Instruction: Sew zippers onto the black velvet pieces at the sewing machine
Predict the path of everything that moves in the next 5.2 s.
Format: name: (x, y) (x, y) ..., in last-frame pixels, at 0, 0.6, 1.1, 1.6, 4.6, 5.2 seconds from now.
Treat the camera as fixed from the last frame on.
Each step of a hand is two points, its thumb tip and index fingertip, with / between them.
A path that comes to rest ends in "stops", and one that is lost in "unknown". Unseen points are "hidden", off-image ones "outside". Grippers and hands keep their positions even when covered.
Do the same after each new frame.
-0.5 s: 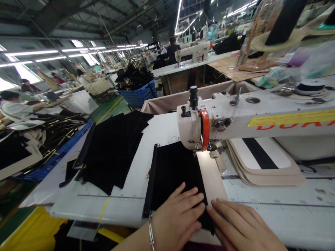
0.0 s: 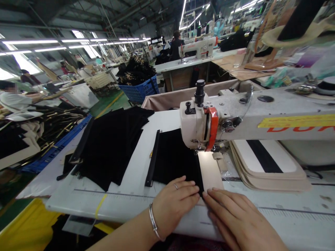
black velvet piece with zipper: (174, 159) (172, 140) (170, 130) (170, 131) hidden hidden
beige fabric panel: (210, 172) (206, 159) (205, 155) (204, 155) hidden hidden
beige fabric panel: (264, 157) (264, 157) (264, 157) (264, 157) (203, 199) (201, 198)
left hand: (196, 203)/(202, 199) (190, 171)/(196, 170) (191, 156)/(195, 156) (190, 155)/(194, 157) (186, 171)/(194, 164) (117, 152)/(122, 143)
right hand: (217, 217)/(205, 196) (208, 186)/(201, 173) (204, 170)/(198, 157) (204, 169)/(198, 157) (216, 207)/(208, 190) (201, 183)/(196, 166)

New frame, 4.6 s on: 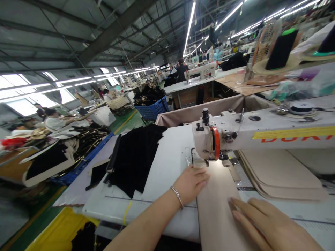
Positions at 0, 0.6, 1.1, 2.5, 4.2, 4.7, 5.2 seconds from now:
beige fabric panel: (219, 206) (217, 206) (220, 210) (241, 222) hidden hidden hidden
black velvet piece with zipper: (131, 159) (133, 154) (142, 157) (199, 210) (193, 203) (192, 194) (190, 178)
left hand: (201, 180)/(207, 174) (141, 163)/(144, 156) (151, 173)/(154, 167) (201, 166)/(202, 167) (220, 235)/(224, 206) outside/(225, 239) (213, 225)/(220, 224)
right hand: (233, 215)/(223, 199) (216, 192)/(210, 175) (215, 188)/(208, 173) (215, 185)/(210, 169) unknown

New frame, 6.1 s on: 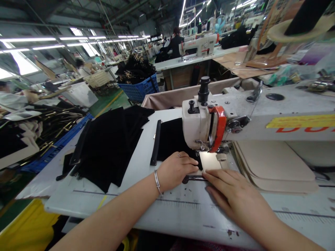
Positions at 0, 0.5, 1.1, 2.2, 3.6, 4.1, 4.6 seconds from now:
beige fabric panel: (210, 161) (207, 155) (207, 155) hidden hidden hidden hidden
black velvet piece with zipper: (173, 142) (171, 132) (170, 130) hidden hidden hidden hidden
beige fabric panel: (271, 162) (271, 162) (271, 162) (273, 163) (222, 227) (211, 211) (210, 209)
left hand: (191, 170)/(200, 171) (190, 155)/(196, 157) (189, 154)/(195, 155) (188, 155)/(193, 144) (203, 195)/(213, 182) (197, 172)/(203, 167) (194, 170)/(201, 165)
right hand: (212, 189)/(205, 176) (206, 174)/(201, 161) (207, 172)/(200, 159) (249, 172)/(253, 152) unknown

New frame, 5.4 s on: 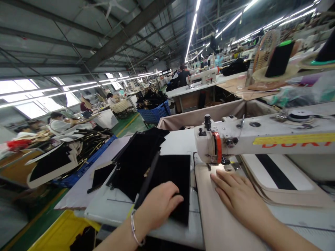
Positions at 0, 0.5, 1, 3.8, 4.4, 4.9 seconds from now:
beige fabric panel: (222, 213) (228, 219) (249, 233) hidden (224, 178) (220, 170)
black velvet piece with zipper: (167, 185) (182, 210) (202, 215) (193, 182) (190, 162) (187, 151)
left hand: (175, 188)/(176, 188) (185, 164)/(182, 164) (206, 176)/(208, 173) (217, 231)/(226, 228) (211, 197)/(217, 195) (207, 177)/(211, 176)

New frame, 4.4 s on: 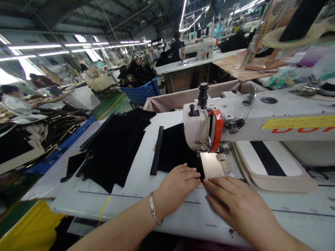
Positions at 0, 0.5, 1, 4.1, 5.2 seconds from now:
beige fabric panel: (212, 166) (208, 157) (207, 156) hidden hidden
black velvet piece with zipper: (175, 150) (173, 136) (172, 132) hidden hidden
beige fabric panel: (269, 159) (269, 159) (269, 159) (205, 196) (210, 210)
black velvet piece with zipper: (111, 151) (111, 151) (111, 151) (111, 151) (157, 195)
left hand: (197, 186)/(203, 184) (194, 164)/(198, 163) (193, 157)/(197, 157) (152, 150)/(157, 142) (167, 153)/(168, 146)
right hand: (213, 196)/(206, 184) (206, 177)/(202, 165) (205, 171)/(201, 158) (227, 213)/(218, 192) (203, 180)/(200, 167)

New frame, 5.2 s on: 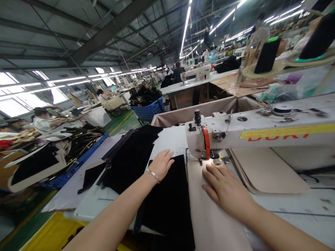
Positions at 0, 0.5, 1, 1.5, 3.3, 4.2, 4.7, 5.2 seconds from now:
beige fabric panel: (215, 213) (220, 212) (229, 218) (228, 219) hidden (217, 183) (213, 173) (210, 166)
black velvet piece with zipper: (167, 199) (177, 207) (189, 207) (191, 209) (186, 199) (184, 176) (181, 161) (179, 150)
left hand: (174, 162)/(175, 156) (179, 167)/(178, 165) (196, 168)/(196, 167) (196, 166)/(197, 165) (208, 217)/(215, 199) (206, 217)/(212, 215) (203, 193)/(207, 192) (199, 175)/(203, 174)

